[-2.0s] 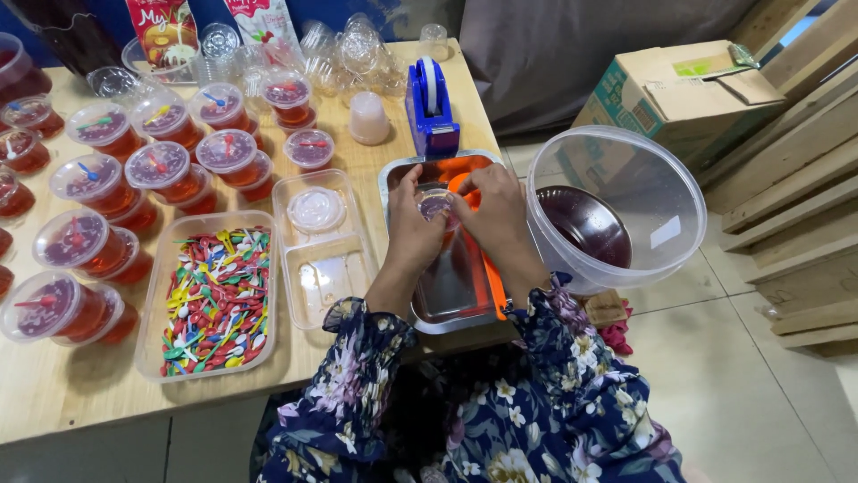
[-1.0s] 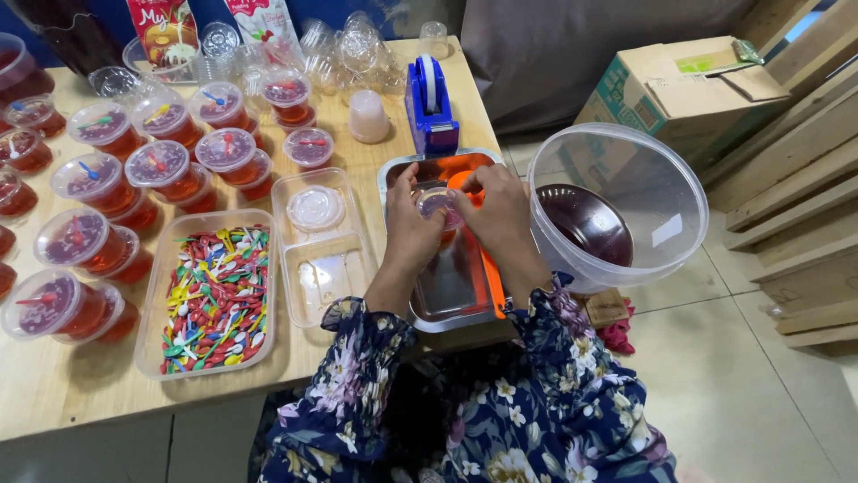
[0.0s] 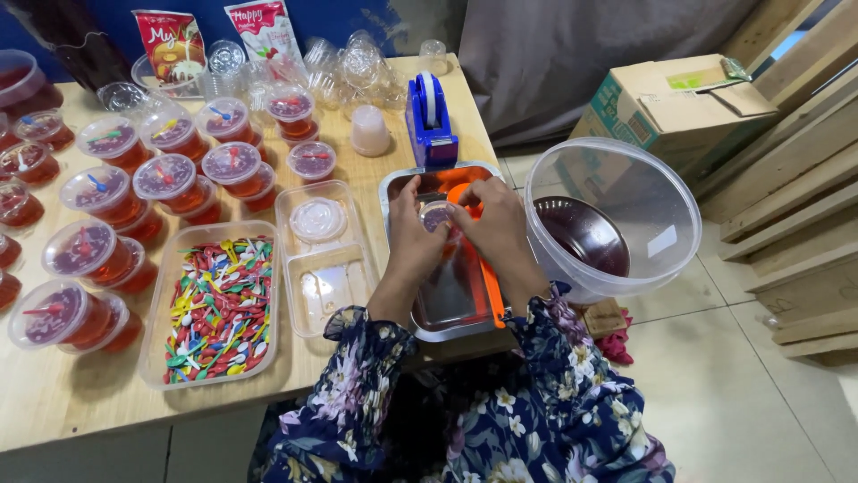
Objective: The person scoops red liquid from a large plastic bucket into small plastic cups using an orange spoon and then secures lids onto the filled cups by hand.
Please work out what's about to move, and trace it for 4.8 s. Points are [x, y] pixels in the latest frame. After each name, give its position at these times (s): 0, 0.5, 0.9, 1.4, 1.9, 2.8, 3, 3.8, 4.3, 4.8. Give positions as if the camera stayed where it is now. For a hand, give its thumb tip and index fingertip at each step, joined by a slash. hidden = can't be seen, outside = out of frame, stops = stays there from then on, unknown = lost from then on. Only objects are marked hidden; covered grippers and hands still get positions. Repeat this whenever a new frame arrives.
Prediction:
left hand: [445, 226]/[419, 177] [432, 226]/[416, 176] [442, 225]/[418, 177] [432, 225]/[418, 179] [437, 223]/[415, 178] [421, 227]/[412, 175] [434, 226]/[414, 176] [419, 229]/[413, 171] [426, 228]/[418, 179] [420, 224]/[411, 180]

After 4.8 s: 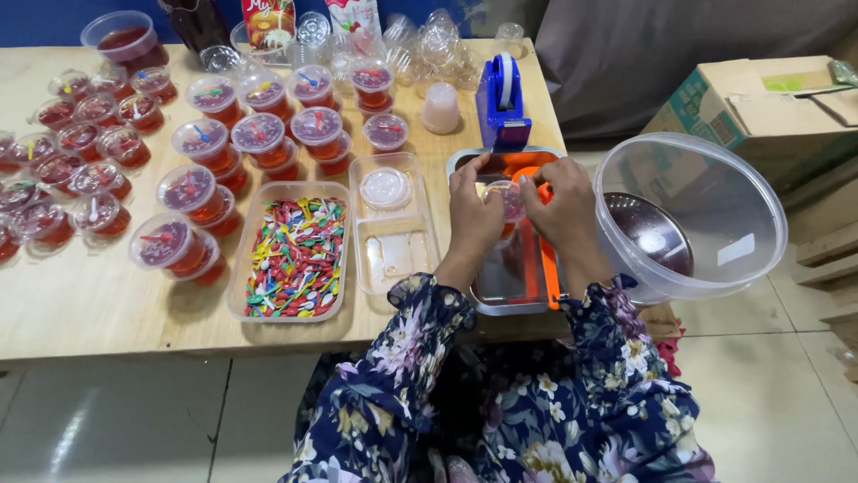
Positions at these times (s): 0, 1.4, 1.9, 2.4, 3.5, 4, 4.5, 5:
tiny red plastic spoon: hidden hidden hidden [377, 243] [508, 179] [518, 156] hidden hidden
left hand: [494, 197]/[490, 153] [245, 247]/[255, 228] [277, 253]/[247, 225] [374, 242]/[359, 228] [507, 192]/[513, 176] [508, 157]/[511, 149] [520, 99]/[496, 104] [524, 98]/[492, 103]
right hand: [524, 178]/[536, 187] [283, 262]/[291, 258] [284, 251]/[291, 243] [367, 262]/[368, 257] [517, 187]/[517, 181] [535, 161]/[532, 156] [534, 102]/[533, 107] [525, 99]/[528, 103]

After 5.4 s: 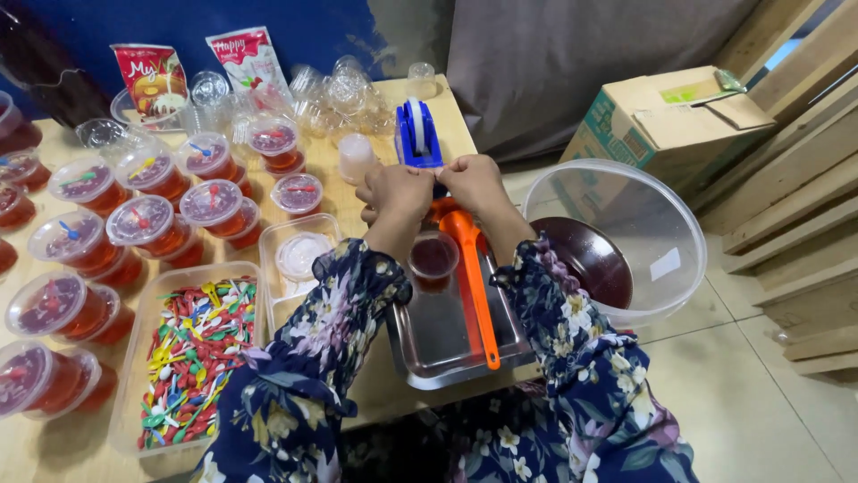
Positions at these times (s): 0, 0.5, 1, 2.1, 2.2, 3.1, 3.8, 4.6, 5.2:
tiny red plastic spoon: hidden hidden hidden [426, 229] [427, 228] hidden [434, 256] stops
small piece of clear tape: [436, 169] [434, 178] [432, 181] [426, 227] [427, 226] hidden hidden hidden hidden
left hand: [424, 176]/[426, 181] [425, 182]/[422, 181] [424, 184]/[423, 185] [422, 233]/[421, 237] [418, 233]/[420, 237] [430, 263]/[400, 208] [418, 247]/[385, 204] [430, 256]/[392, 206] [434, 264]/[396, 207]
right hand: [438, 176]/[442, 181] [444, 182]/[439, 183] [444, 186]/[439, 187] [429, 233]/[430, 226] [434, 230]/[433, 225] [431, 253]/[433, 246] [434, 251]/[441, 243] stops

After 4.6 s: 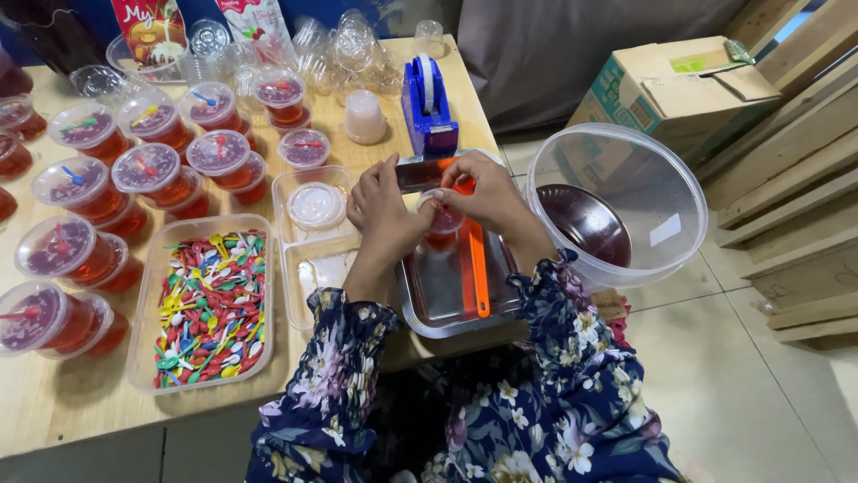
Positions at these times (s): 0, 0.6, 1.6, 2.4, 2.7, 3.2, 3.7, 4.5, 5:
orange plastic ladle: [476, 241] [476, 241] [476, 241] [462, 230] [461, 230] [467, 229] [491, 231] [500, 264] [500, 264]
right hand: [438, 199]/[443, 190] [438, 199]/[445, 192] [435, 199]/[443, 190] [458, 188]/[447, 176] [471, 179]/[462, 167] [468, 196]/[459, 182] [483, 196]/[473, 189] [434, 193]/[436, 185] [442, 211]/[446, 204]

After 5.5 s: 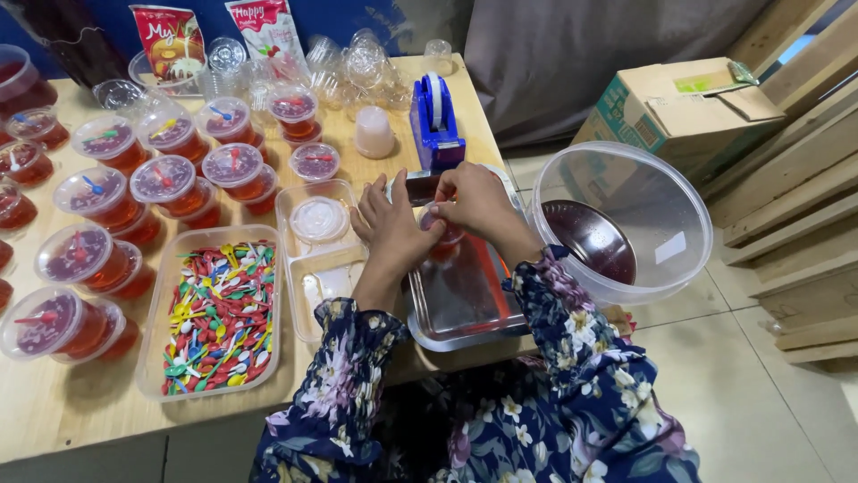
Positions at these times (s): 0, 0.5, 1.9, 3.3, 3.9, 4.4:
small lidded plastic cup of red liquid: [444, 228] [441, 227] [438, 234] [441, 234] [441, 230] [413, 178]
tiny red plastic spoon: [445, 221] [445, 221] [445, 221] [445, 221] [443, 222] [412, 171]
left hand: [441, 225]/[402, 172] [429, 210]/[395, 172] [426, 212]/[394, 175] [430, 222]/[411, 197] [414, 198]/[412, 210] [349, 133]/[369, 149]
right hand: [439, 215]/[445, 207] [448, 218]/[452, 212] [444, 222]/[451, 217] [453, 209]/[455, 202] [455, 208]/[454, 203] [425, 153]/[421, 149]

